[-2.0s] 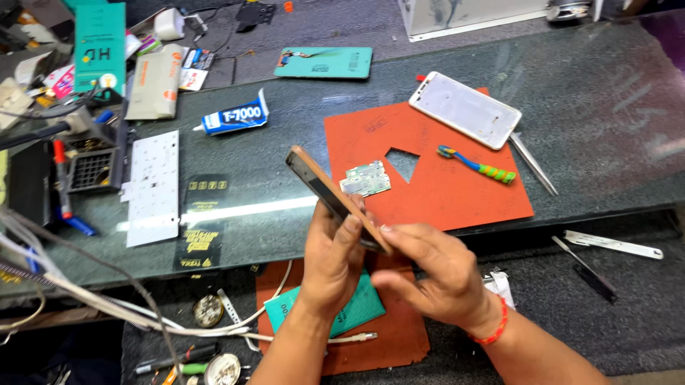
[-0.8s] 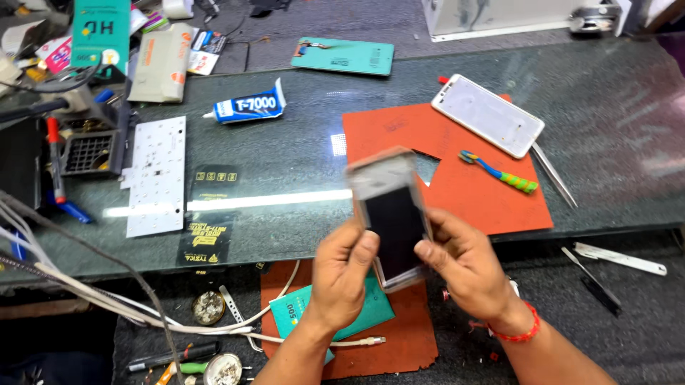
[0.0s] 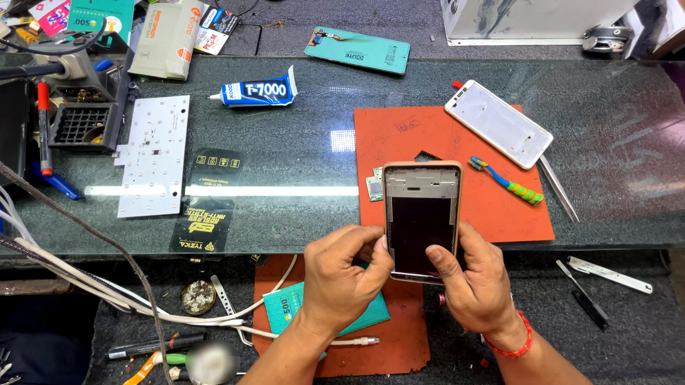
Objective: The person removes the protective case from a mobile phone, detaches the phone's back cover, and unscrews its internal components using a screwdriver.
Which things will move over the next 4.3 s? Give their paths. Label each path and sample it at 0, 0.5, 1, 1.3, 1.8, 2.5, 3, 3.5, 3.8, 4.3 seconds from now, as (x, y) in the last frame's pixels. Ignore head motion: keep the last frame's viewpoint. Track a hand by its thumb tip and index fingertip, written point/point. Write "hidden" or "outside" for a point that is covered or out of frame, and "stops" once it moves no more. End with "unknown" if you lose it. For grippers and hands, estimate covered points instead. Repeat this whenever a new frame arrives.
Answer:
black phone without screen: (422, 222) (423, 221) (440, 218) (442, 217) (442, 217) (444, 221) (450, 219) (433, 227) (439, 222) (431, 223)
peach phone case: (422, 221) (423, 220) (441, 216) (443, 215) (443, 215) (444, 219) (450, 217) (433, 224) (439, 219) (431, 221)
left hand: (386, 238)/(386, 233) (389, 239)/(385, 240) (398, 244)/(398, 245) (398, 246)/(401, 246) (407, 255)/(402, 246) (405, 262)/(404, 249) (406, 264)/(412, 251) (402, 257)/(398, 244) stops
right hand: (433, 248)/(426, 226) (434, 246)/(427, 225) (449, 241)/(438, 225) (455, 243)/(442, 225) (454, 241)/(445, 225) (459, 245)/(449, 226) (465, 243)/(456, 225) (447, 249)/(447, 229) (452, 243)/(451, 224) (449, 246)/(450, 220)

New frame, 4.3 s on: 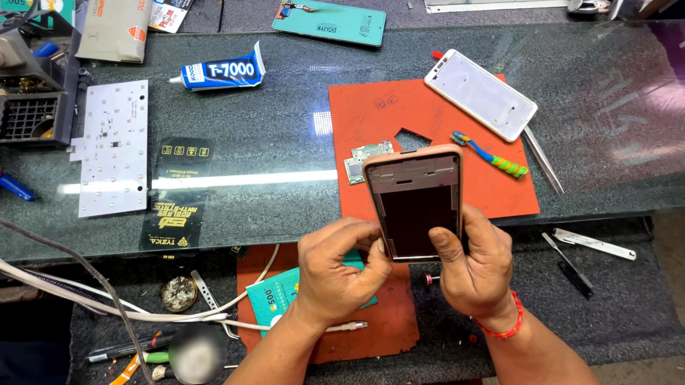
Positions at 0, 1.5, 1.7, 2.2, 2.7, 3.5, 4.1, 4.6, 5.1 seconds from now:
black phone without screen: (415, 206) (407, 210) (409, 208) (409, 209) (430, 209) (464, 188) (424, 247) (390, 297) (380, 280)
peach phone case: (415, 204) (407, 208) (409, 206) (409, 207) (430, 208) (460, 185) (375, 294) (384, 314) (382, 308)
left hand: (386, 241)/(385, 231) (384, 244)/(380, 229) (383, 244)/(381, 228) (385, 239)/(383, 228) (405, 264)/(403, 250) (397, 249)/(388, 231) (439, 300)/(392, 224) (420, 328)/(402, 247) (418, 311)/(399, 238)
right hand: (434, 230)/(436, 202) (427, 230)/(430, 207) (428, 230)/(432, 205) (427, 233)/(430, 209) (465, 226)/(449, 204) (451, 225)/(440, 197) (413, 298)/(408, 245) (415, 313)/(413, 244) (409, 300)/(406, 228)

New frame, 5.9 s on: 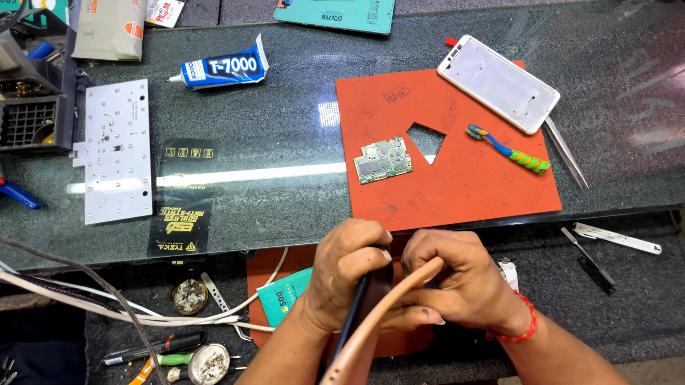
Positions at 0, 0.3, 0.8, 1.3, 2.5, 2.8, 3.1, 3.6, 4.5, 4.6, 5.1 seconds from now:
black phone without screen: (360, 303) (370, 265) (390, 204) (302, 213) (381, 215) (384, 223) (390, 225) (401, 242) (366, 278) (365, 278) (381, 250)
peach phone case: (378, 318) (365, 305) (422, 242) (440, 309) (428, 143) stops
left hand: (429, 306)/(384, 254) (441, 327)/(391, 236) (304, 243)/(397, 184) (299, 243)/(342, 175) (321, 215)/(312, 157) (329, 213)/(329, 169) (330, 218)/(333, 174) (349, 222)/(343, 183) (362, 216)/(374, 188) (362, 217)/(374, 189) (375, 260)/(347, 253)
right hand: (401, 293)/(422, 275) (417, 275)/(429, 254) (473, 231)/(490, 220) (499, 328)/(522, 304) (427, 215)/(407, 193) (426, 215)/(400, 203) (428, 213)/(402, 201) (425, 225)/(381, 227) (385, 279)/(390, 264) (382, 280)/(390, 257) (400, 312)/(495, 245)

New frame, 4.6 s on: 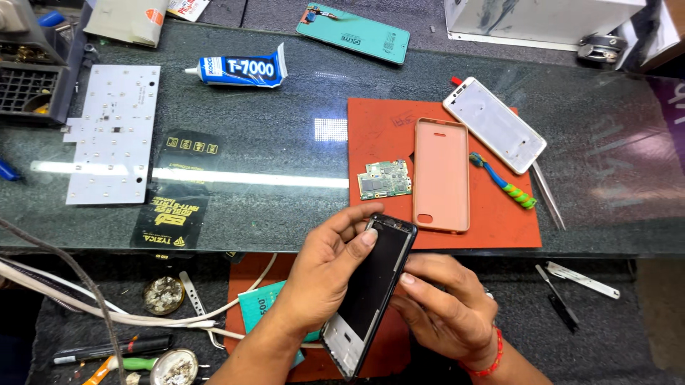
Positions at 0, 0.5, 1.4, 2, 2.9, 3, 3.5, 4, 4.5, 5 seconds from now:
black phone without screen: (369, 295) (400, 268) (400, 230) (401, 232) (420, 253) (420, 254) (411, 247) (387, 237) (382, 202) (370, 200)
left hand: (372, 235)/(383, 210) (389, 277)/(370, 266) (328, 217)/(325, 203) (358, 227)/(347, 224) (395, 255)/(406, 224) (396, 255)/(406, 226) (393, 253)/(394, 217) (383, 259)/(373, 199) (381, 235)/(354, 193) (378, 231)/(350, 198)
right hand: (385, 299)/(401, 277) (408, 331)/(515, 274) (451, 287)/(484, 239) (464, 244)/(469, 234) (402, 291)/(406, 293) (401, 291)/(405, 294) (401, 287)/(399, 286) (398, 291)/(393, 280) (408, 261)/(405, 235) (440, 238)/(427, 225)

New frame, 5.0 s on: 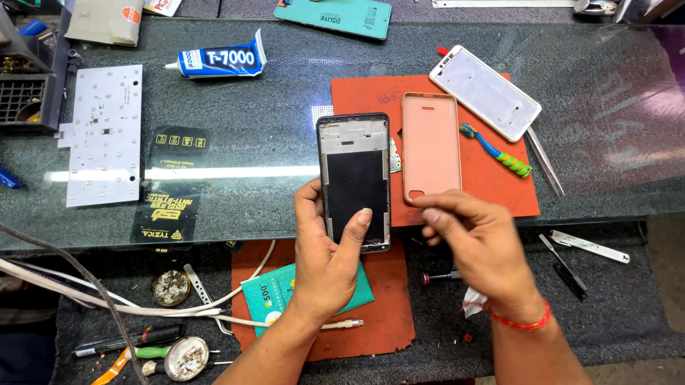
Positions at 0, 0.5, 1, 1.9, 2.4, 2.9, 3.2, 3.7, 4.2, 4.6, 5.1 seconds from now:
black phone without screen: (354, 182) (380, 218) (404, 244) (398, 241) (378, 226) (396, 236) (393, 234) (385, 232) (386, 238) (366, 197) (375, 190)
white phone frame: (485, 93) (485, 93) (485, 93) (485, 93) (485, 93) (485, 93) (485, 93) (485, 93) (485, 93) (473, 103) (484, 86)
left hand: (364, 212)/(336, 182) (362, 227)/(374, 183) (380, 242)/(419, 227) (379, 245)/(394, 210) (360, 232)/(368, 187) (370, 235)/(393, 206) (371, 233)/(386, 201) (372, 231)/(382, 201) (379, 244)/(376, 199) (355, 215)/(353, 177) (370, 216)/(374, 171)
right hand: (431, 215)/(417, 204) (452, 197)/(461, 179) (402, 266)/(401, 262) (396, 274)/(394, 272) (387, 258)/(401, 261) (389, 269)/(394, 268) (389, 263)/(390, 268) (392, 260)/(394, 263) (403, 275)/(402, 266) (493, 145)/(505, 128) (484, 103)/(493, 90)

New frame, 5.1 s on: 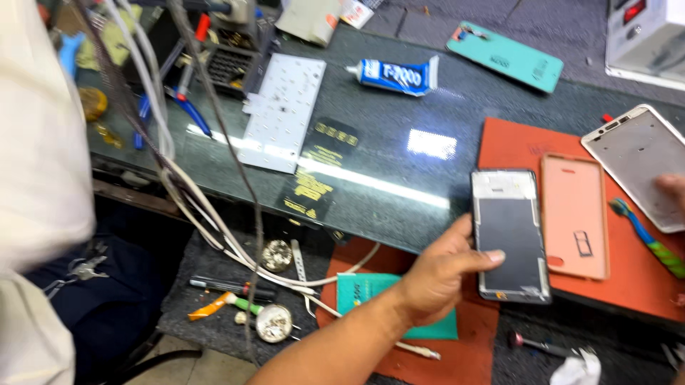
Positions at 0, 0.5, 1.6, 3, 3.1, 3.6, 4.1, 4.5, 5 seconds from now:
black phone without screen: (510, 234) (493, 215) (507, 241) (464, 237) (465, 244) (463, 243) (461, 242) (463, 242) (465, 246)
white phone frame: (645, 166) (354, 210) (301, 280) hidden hidden hidden hidden hidden hidden
left hand: (500, 257)/(510, 215) (463, 277)/(477, 238) (214, 213)/(236, 212) (487, 261)/(451, 228) (490, 268)/(452, 232) (485, 268)/(449, 232) (485, 273)/(449, 234) (488, 280)/(448, 234) (504, 287)/(450, 242)
right hand: (636, 184)/(648, 172) (398, 197)/(390, 185) (352, 336)/(346, 288) (515, 289)/(498, 285) (512, 289)/(498, 283) (504, 293)/(491, 280) (500, 298)/(497, 287) (497, 300)/(501, 292) (503, 293)/(521, 296)

